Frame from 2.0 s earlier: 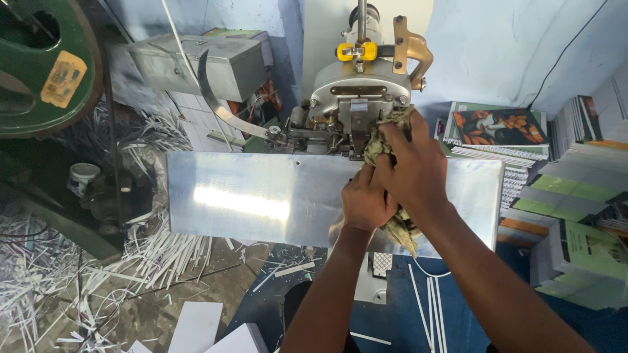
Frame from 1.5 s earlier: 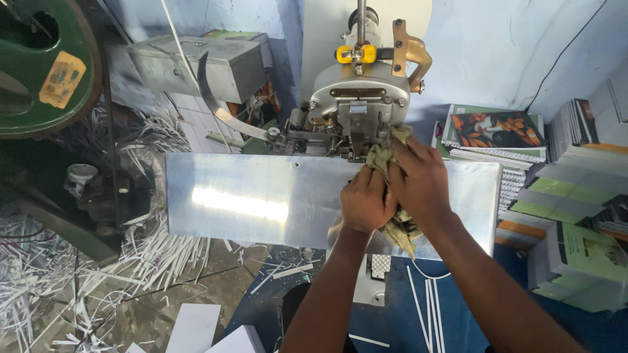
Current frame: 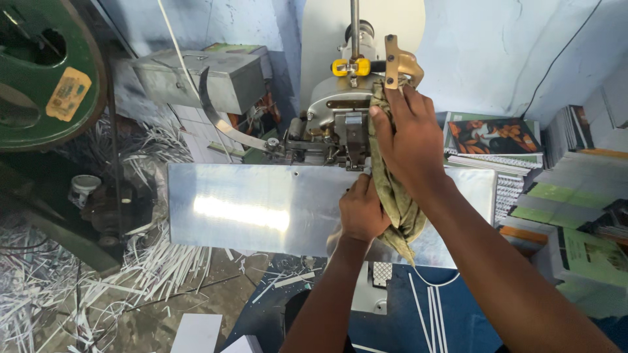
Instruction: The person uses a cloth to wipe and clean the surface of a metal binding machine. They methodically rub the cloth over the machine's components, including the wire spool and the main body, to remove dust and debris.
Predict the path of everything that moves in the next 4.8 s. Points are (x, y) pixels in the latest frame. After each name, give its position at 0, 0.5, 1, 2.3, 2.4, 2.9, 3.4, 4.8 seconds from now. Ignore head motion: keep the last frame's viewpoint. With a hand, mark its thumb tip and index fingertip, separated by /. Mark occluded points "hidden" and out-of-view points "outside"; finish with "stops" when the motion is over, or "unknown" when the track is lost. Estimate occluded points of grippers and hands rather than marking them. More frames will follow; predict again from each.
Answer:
olive green cloth: (391, 181) (394, 192) (383, 190) (353, 115) (351, 114) (350, 115) (359, 91) (335, 111)
left hand: (395, 194)/(380, 184) (394, 217)/(394, 198) (387, 239)/(387, 227) (326, 86)/(321, 81) (326, 82)/(320, 75) (324, 96)/(334, 88) (360, 100)/(342, 93) (320, 150)/(316, 112)
right hand: (375, 113)/(389, 86) (370, 111)/(387, 91) (370, 112)/(388, 91) (379, 113)/(386, 89) (380, 113)/(387, 90) (381, 117)/(371, 100) (365, 128)/(362, 99) (363, 125)/(364, 77)

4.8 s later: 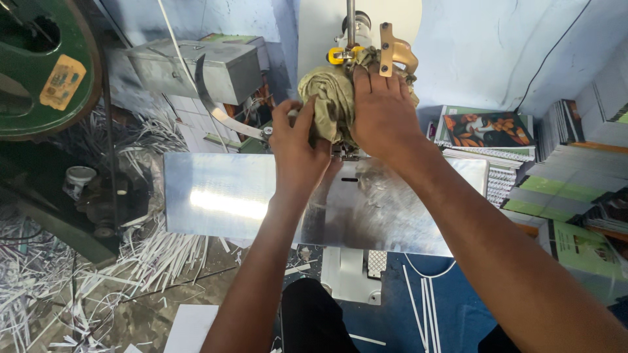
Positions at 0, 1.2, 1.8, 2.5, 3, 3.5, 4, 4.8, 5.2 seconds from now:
olive green cloth: (332, 100) (336, 92) (337, 92) (338, 92) (344, 90) (334, 98) (334, 86) (327, 90) (324, 104)
left hand: (316, 140)/(313, 100) (324, 55)/(318, 63) (322, 67)/(306, 63) (330, 98)/(328, 67) (330, 71)/(328, 73) (320, 60)/(323, 69) (323, 66)/(323, 65) (314, 90)/(307, 81) (318, 120)/(303, 86)
right hand: (359, 115)/(361, 67) (363, 111)/(359, 68) (362, 113)/(359, 68) (359, 116)/(361, 73) (362, 119)/(358, 74) (359, 124)/(353, 80) (323, 109)/(352, 71) (332, 113)/(357, 70) (333, 125)/(350, 82)

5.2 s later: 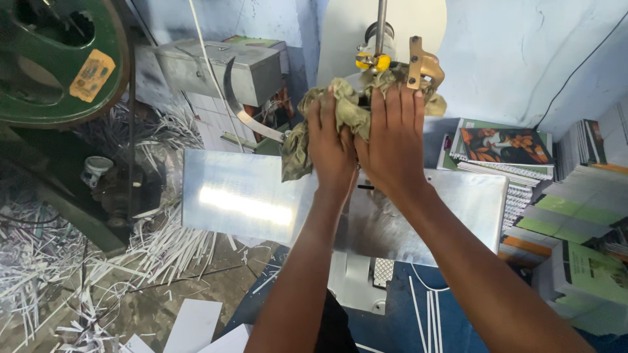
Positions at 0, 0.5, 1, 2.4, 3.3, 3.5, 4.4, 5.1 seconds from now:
olive green cloth: (349, 110) (350, 123) (334, 124) (314, 107) (375, 151) (374, 151) (346, 158) (352, 172)
left hand: (342, 125)/(330, 90) (351, 149)/(344, 125) (347, 155)/(335, 128) (296, 119)/(275, 90) (372, 168)/(372, 146) (371, 175)/(372, 152) (367, 187)/(371, 169) (374, 207)/(379, 190)
right hand: (357, 131)/(378, 89) (368, 141)/(363, 107) (364, 139)/(351, 133) (362, 104)/(351, 100) (403, 140)/(423, 131) (397, 138)/(428, 130) (380, 167)/(401, 145) (384, 189)/(403, 175)

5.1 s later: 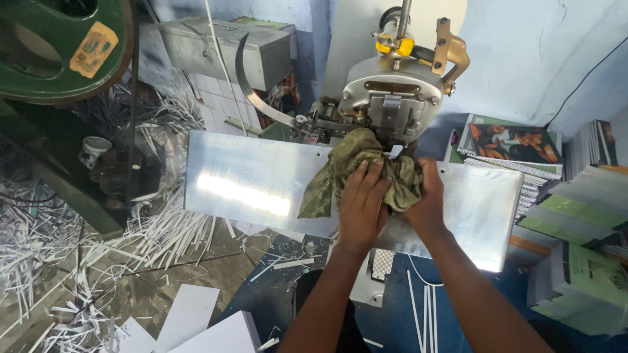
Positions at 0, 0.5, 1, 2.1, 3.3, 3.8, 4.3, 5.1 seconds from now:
olive green cloth: (359, 159) (380, 162) (387, 182) (325, 168) (291, 128) (319, 79) (384, 53) (388, 63)
left hand: (381, 196)/(387, 178) (367, 165)/(375, 139) (371, 180)/(370, 157) (336, 180)/(314, 168) (280, 116)/(280, 90) (308, 80)/(299, 48) (375, 57)/(369, 25) (382, 74)/(377, 44)
right hand: (391, 178)/(411, 164) (404, 174)/(409, 164) (390, 178)/(403, 162) (341, 205)/(339, 171) (336, 223)/(328, 191) (343, 218)/(334, 196) (424, 78)/(425, 59) (400, 91)/(404, 51)

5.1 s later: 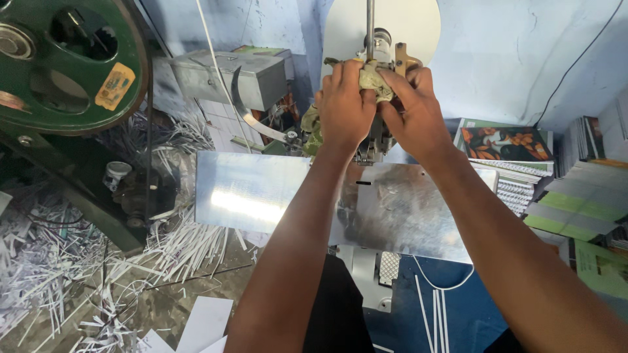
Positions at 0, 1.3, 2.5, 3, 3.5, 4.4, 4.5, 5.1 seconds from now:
olive green cloth: (371, 82) (370, 103) (321, 117) (320, 126) (353, 125) (402, 166) (403, 162) (415, 169)
left hand: (367, 92)/(361, 66) (389, 63)/(376, 39) (376, 81)/(364, 69) (370, 93)/(356, 86) (369, 100)/(337, 110) (377, 154)/(385, 158) (376, 150)/(375, 156) (383, 152)/(368, 134)
right hand: (384, 106)/(383, 71) (388, 106)/(389, 80) (384, 103)/(389, 88) (377, 109)/(382, 100) (392, 126)/(381, 109) (424, 156)/(411, 130) (427, 149)/(419, 130) (435, 140)/(426, 136)

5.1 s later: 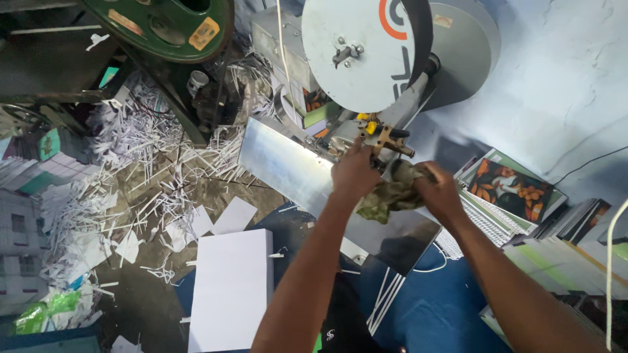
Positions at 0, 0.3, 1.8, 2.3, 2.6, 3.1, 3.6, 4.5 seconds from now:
olive green cloth: (392, 193) (381, 192) (365, 191) (345, 194) (343, 195) (345, 200) (349, 211) (403, 201)
left hand: (374, 172)/(372, 151) (359, 166)/(366, 147) (323, 185)/(320, 178) (305, 173)/(302, 170) (304, 162)/(307, 167) (311, 179)/(314, 176) (338, 200)/(340, 200) (390, 210)/(399, 207)
right hand: (418, 179)/(415, 171) (404, 180)/(400, 169) (388, 188)/(384, 175) (375, 198)/(367, 179) (374, 196)/(366, 178) (371, 196)/(363, 183) (372, 198)/(362, 185) (408, 202)/(418, 185)

